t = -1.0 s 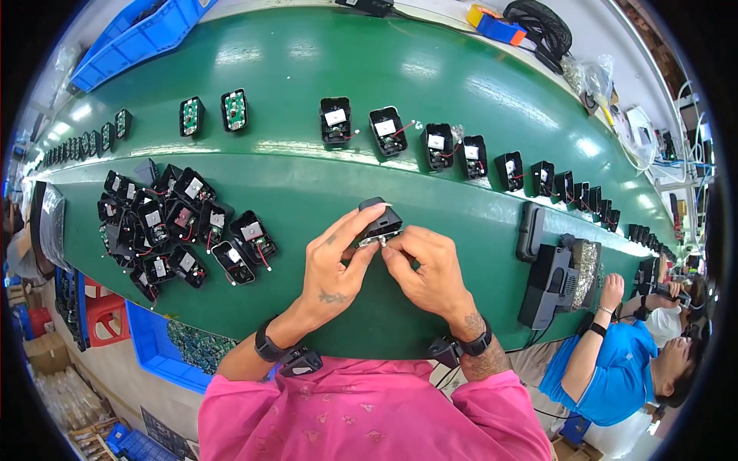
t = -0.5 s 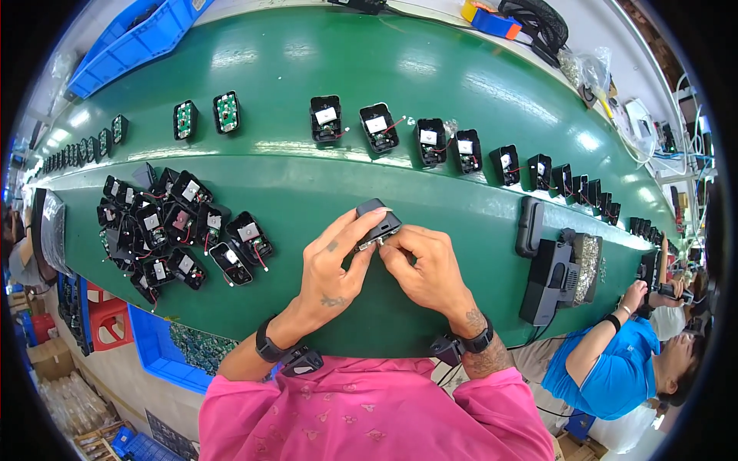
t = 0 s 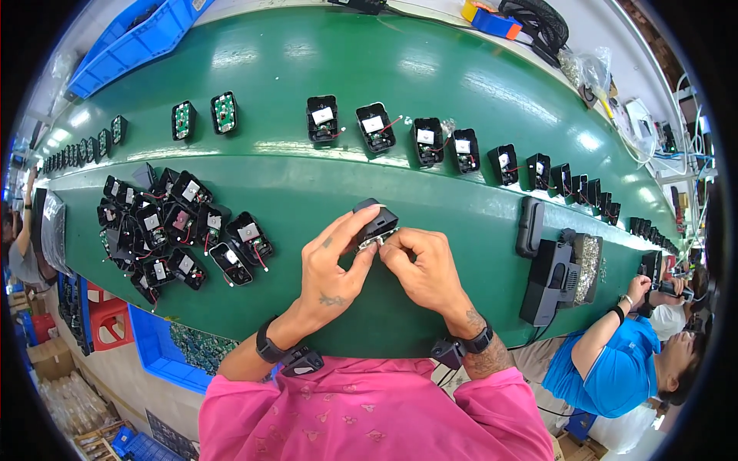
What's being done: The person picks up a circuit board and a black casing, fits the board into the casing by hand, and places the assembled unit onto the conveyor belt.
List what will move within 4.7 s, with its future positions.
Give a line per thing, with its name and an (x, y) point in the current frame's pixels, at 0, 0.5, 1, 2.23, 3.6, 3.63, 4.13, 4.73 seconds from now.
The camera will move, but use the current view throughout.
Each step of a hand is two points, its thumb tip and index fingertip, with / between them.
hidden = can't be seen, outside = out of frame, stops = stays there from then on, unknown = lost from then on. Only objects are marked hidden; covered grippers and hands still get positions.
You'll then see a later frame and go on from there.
black plastic casing: (375, 220) (382, 222) (389, 222) (403, 225) (412, 230) stops
green circuit board: (377, 237) (381, 242) (395, 235) (410, 232) (413, 238) (414, 238) (411, 233) (416, 228)
left hand: (371, 246)/(373, 207) (374, 246)/(383, 211) (389, 251)/(383, 201) (390, 243)/(399, 200) (398, 239)/(412, 199) (398, 239)/(410, 197) (408, 230)/(410, 206) (410, 221)/(410, 204)
right hand: (387, 251)/(392, 255) (389, 248)/(394, 252) (412, 230)/(414, 231) (416, 238)/(423, 248) (421, 245)/(425, 253) (422, 242)/(427, 251) (423, 234)/(429, 232) (423, 225)/(418, 198)

